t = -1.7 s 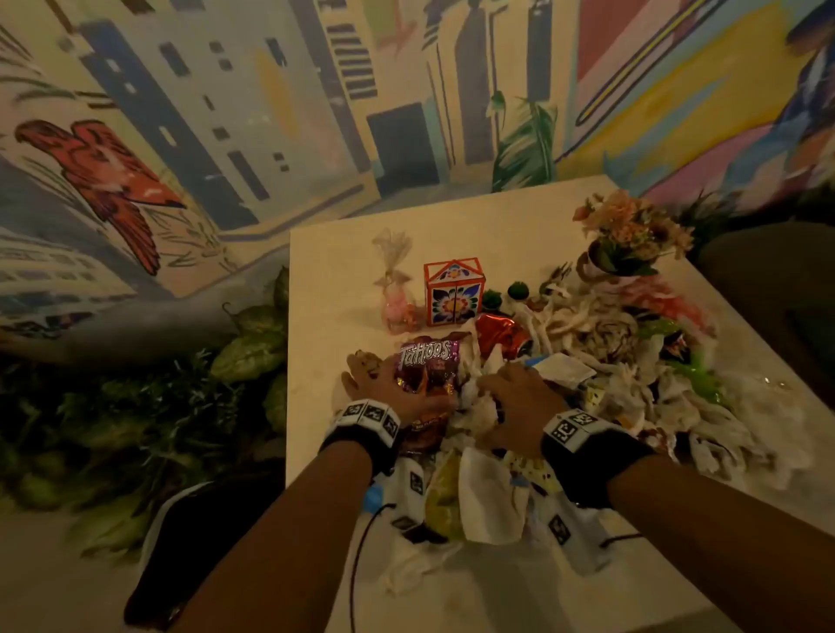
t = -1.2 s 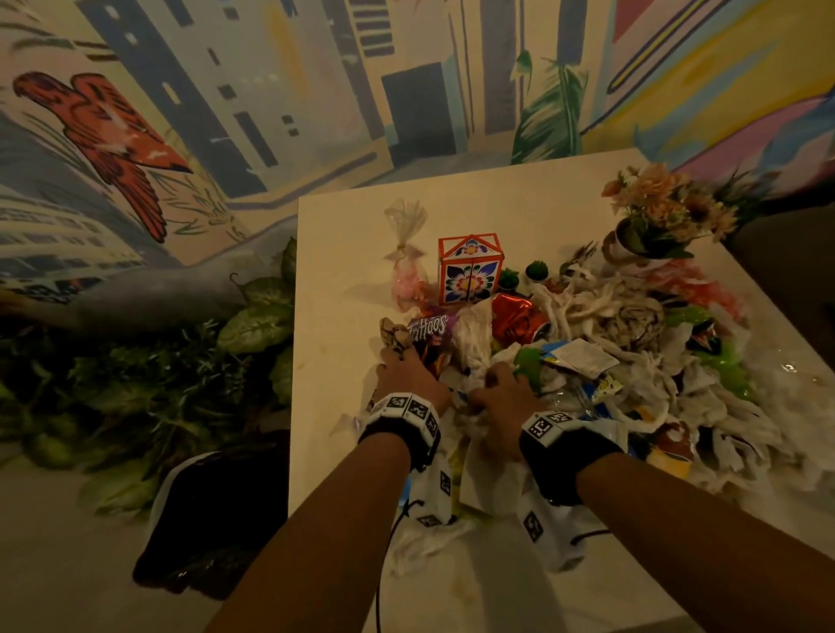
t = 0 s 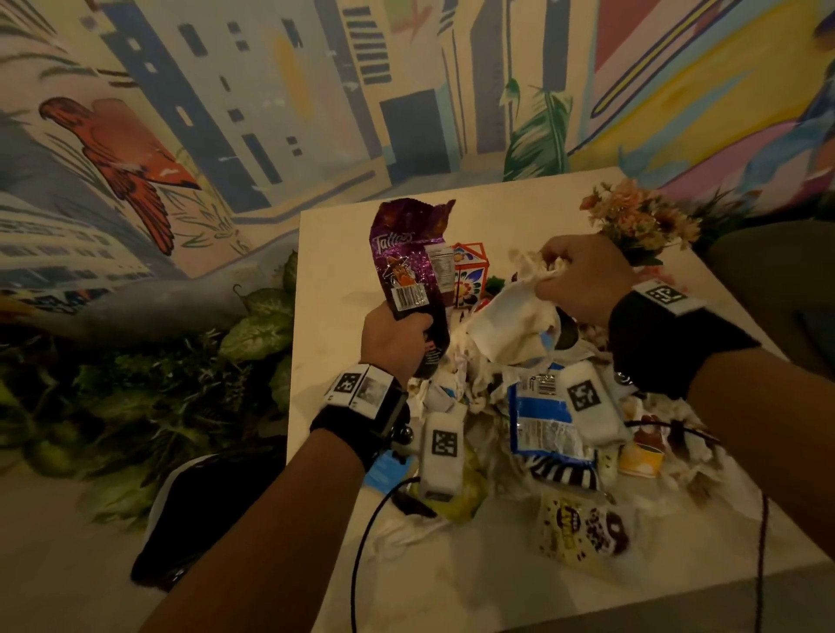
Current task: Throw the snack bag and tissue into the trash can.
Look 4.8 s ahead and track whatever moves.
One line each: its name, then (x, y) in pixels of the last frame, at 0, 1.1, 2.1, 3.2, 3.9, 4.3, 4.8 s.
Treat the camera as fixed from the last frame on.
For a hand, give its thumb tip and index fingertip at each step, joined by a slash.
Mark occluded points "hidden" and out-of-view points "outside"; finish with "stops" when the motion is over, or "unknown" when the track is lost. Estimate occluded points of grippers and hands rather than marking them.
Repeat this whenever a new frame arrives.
purple snack bag: (410, 264) (146, 393) hidden hidden hidden hidden hidden
white tissue bunch: (514, 321) (156, 345) (190, 495) hidden (211, 514) (211, 514) hidden
small blue paper box: (388, 471) (388, 471) (388, 471) (388, 471) (397, 465) (386, 459) (320, 435)
yellow-green plastic wrapper: (457, 497) (457, 497) (457, 497) (457, 497) (443, 445) (440, 444) (472, 400)
left hand: (428, 318)/(429, 299) (149, 443)/(156, 442) (173, 523)/(178, 521) (369, 449)/(364, 391) (391, 477)/(392, 433) (389, 453)/(383, 437) (331, 420)/(326, 396)
right hand: (535, 285)/(542, 275) (211, 328)/(200, 310) (214, 478)/(209, 471) (450, 456)/(448, 427) (425, 504)/(401, 461) (421, 471)/(405, 457) (479, 399)/(464, 392)

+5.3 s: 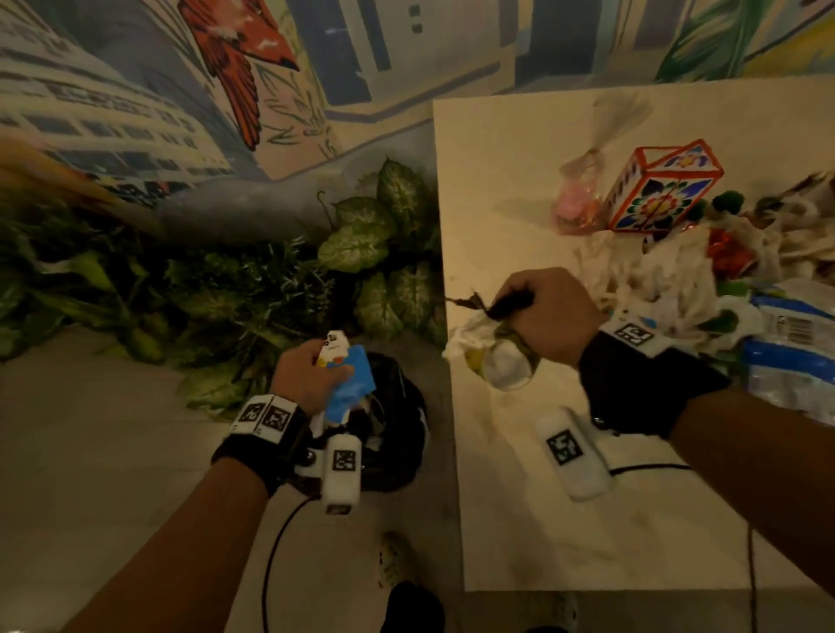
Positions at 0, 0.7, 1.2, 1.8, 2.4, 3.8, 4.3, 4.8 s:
small blue paper box: (347, 378) (312, 418) (291, 427) hidden hidden hidden hidden hidden
yellow-green plastic wrapper: (493, 350) (352, 416) (334, 410) hidden hidden hidden hidden hidden
white blue-striped packet with crumpled paper: (634, 329) (634, 329) (634, 329) (634, 329) (640, 313) (673, 213) (552, 218) (324, 313)
crumpled white paper: (678, 274) (678, 274) (678, 274) (678, 274) (677, 267) (732, 224) (700, 187) (455, 208)
left hand: (349, 369)/(340, 361) (306, 414)/(297, 402) (277, 401)/(269, 396) (484, 281)/(486, 276) (672, 353)/(627, 277) (675, 222)/(645, 190) (554, 216)/(541, 178) (337, 305)/(313, 293)
right hand: (513, 318)/(494, 316) (360, 397)/(369, 390) (353, 396)/(356, 392) (631, 351)/(626, 340) (697, 330)/(690, 261) (772, 219)/(766, 228) (697, 191)/(689, 206) (476, 233)/(474, 234)

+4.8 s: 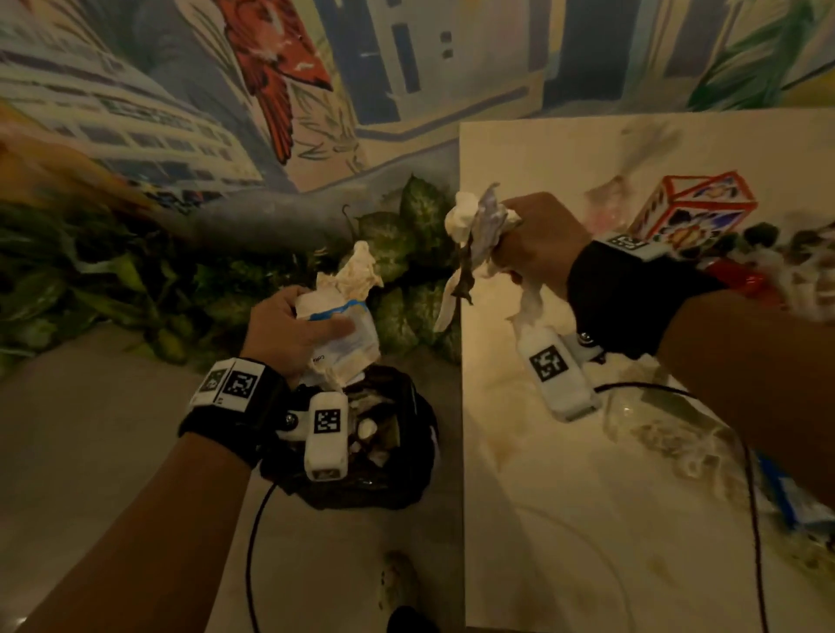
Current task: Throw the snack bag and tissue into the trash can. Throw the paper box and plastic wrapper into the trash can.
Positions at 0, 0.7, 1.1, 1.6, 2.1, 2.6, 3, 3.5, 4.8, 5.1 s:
white blue-striped packet with crumpled paper: (339, 329) (322, 416) (319, 416) (323, 416) hidden hidden hidden hidden hidden hidden
crumpled white paper: (475, 232) (350, 367) (344, 408) (358, 425) (358, 425) (358, 425) (358, 425) (358, 425) (358, 425) hidden
white paper napkin: hidden hidden hidden hidden hidden (698, 394) (704, 329) (729, 315) (465, 167) (348, 293)
blue snack bag: (789, 493) (789, 493) (789, 493) (789, 493) (789, 493) (809, 456) (765, 445) (831, 420) (673, 267) (447, 345)
left hand: (353, 322)/(330, 308) (324, 416)/(300, 411) (321, 425)/(300, 416) (313, 370)/(313, 367) (546, 314)/(542, 305) (733, 372)/(651, 307) (744, 374)/(696, 329) (716, 327)/(729, 311) (434, 215)/(414, 196) (337, 324)/(318, 317)
right hand: (495, 258)/(492, 259) (360, 383)/(350, 380) (341, 426)/(371, 404) (358, 365)/(362, 359) (662, 437)/(656, 423) outside (783, 456)/(827, 396) outside (660, 272)/(673, 220) (441, 338)/(436, 307)

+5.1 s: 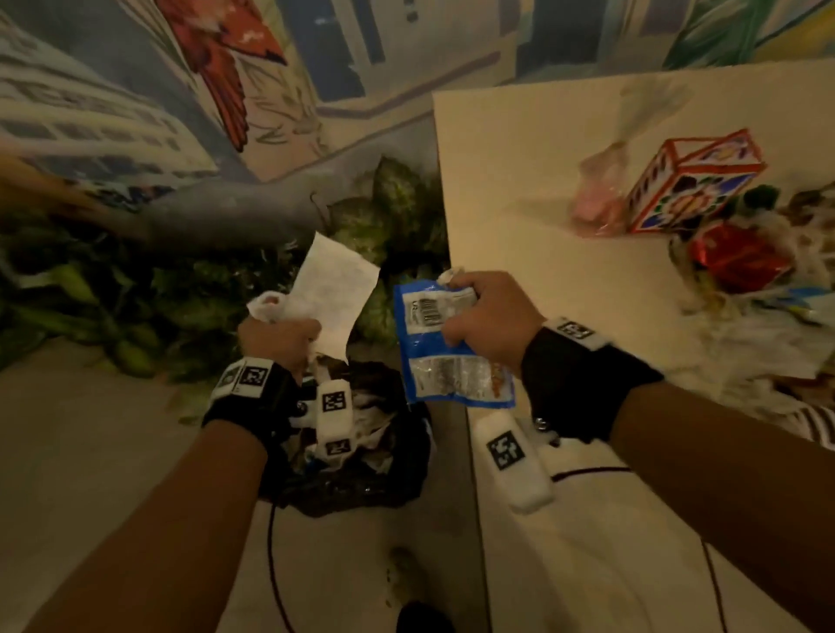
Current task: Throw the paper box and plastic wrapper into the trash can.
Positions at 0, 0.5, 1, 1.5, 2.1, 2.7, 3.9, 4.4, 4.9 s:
white paper napkin: (329, 294) (311, 399) (319, 420) (311, 418) (303, 415) stops
blue snack bag: (446, 345) (370, 410) (355, 432) (362, 438) stops
black-and-white striped paper box: (809, 420) (809, 420) (809, 420) (809, 420) (809, 420) (832, 445) (781, 404) (826, 332) (761, 230)
left hand: (318, 329)/(296, 322) (303, 427)/(299, 424) (315, 437)/(289, 432) (334, 379)/(324, 369) (673, 349)/(670, 337) outside/(749, 363) (801, 425)/(759, 370) outside/(830, 302) (788, 268)/(728, 198)
right hand: (441, 339)/(432, 304) (362, 396)/(376, 377) (353, 440)/(369, 421) (372, 391)/(370, 382) outside outside outside outside outside

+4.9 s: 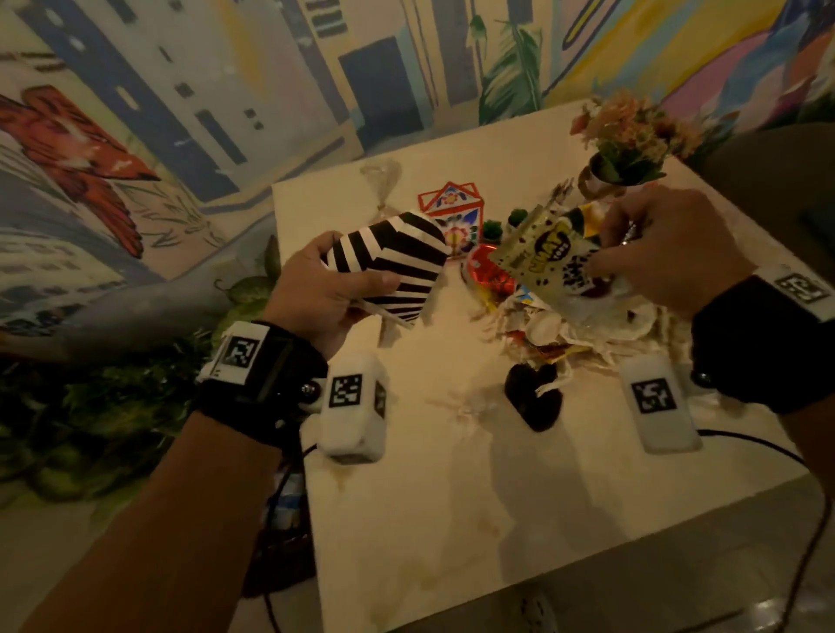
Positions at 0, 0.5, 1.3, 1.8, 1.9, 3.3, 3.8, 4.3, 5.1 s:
black-and-white striped paper box: (393, 264) (173, 420) (228, 485) (232, 490) (233, 490) hidden hidden hidden hidden
yellow printed plastic wrapper: (556, 257) (256, 381) (248, 475) (260, 486) (264, 490) hidden hidden hidden hidden
red foil wrapper: (489, 271) (489, 271) (489, 271) (489, 271) (489, 271) (489, 271) (496, 264) (502, 281) (470, 263)
clear wrapper bunched with blue-white carton: (553, 296) (553, 296) (553, 296) (553, 296) (553, 296) (553, 296) (551, 302) (529, 304) (576, 239)
left hand: (393, 288)/(367, 248) (186, 426)/(162, 390) (226, 494)/(226, 502) unknown
right hand: (580, 267)/(600, 256) (280, 387)/(277, 379) (265, 475)/(256, 471) (267, 490)/(277, 470) (268, 494)/(277, 466) (511, 368)/(505, 361) (570, 354)/(539, 293) (550, 347)/(521, 311) (562, 263)/(568, 232)

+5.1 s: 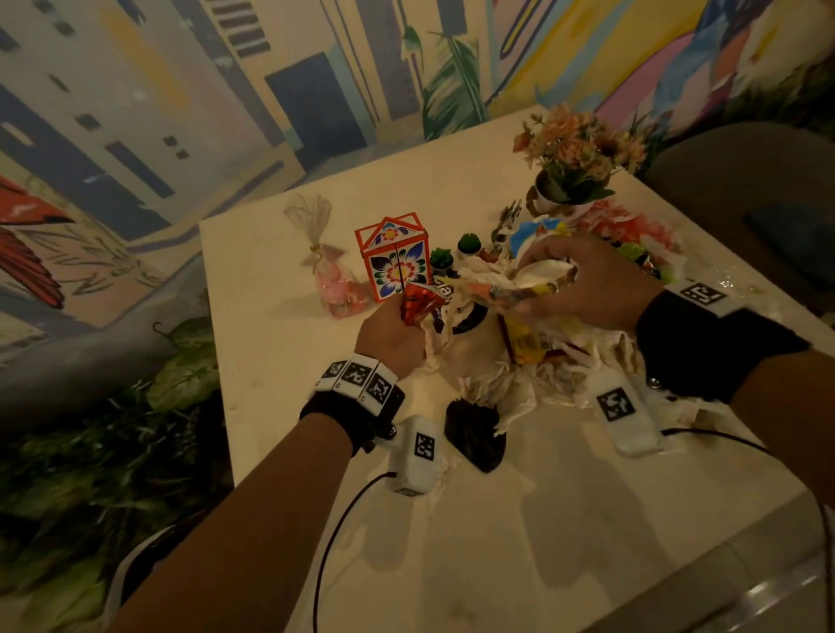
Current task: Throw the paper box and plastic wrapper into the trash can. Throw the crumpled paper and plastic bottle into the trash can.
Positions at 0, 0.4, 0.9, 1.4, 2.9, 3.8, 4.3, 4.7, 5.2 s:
red foil wrapper: (419, 303) (406, 309) (407, 320) (411, 322) (59, 491) (115, 589) (178, 582) (146, 592) hidden
clear wrapper bunched with blue-white carton: (528, 271) (523, 271) (536, 246) (544, 232) (93, 320) (161, 551) (210, 556) (170, 562) hidden
left hand: (428, 321)/(430, 307) (409, 333)/(415, 308) (417, 340)/(429, 315) (417, 342)/(427, 320) (89, 498)/(89, 479) (135, 595)/(122, 577) (188, 597)/(168, 572) (151, 594)/(114, 576) (141, 472)/(147, 456)
right hand: (515, 306)/(519, 269) (520, 284)/(522, 259) (526, 229)/(528, 203) (539, 220)/(538, 175) (29, 330)/(9, 256) (176, 578)/(170, 547) (207, 612)/(203, 555) (173, 593)/(186, 541) (172, 612)/(174, 603)

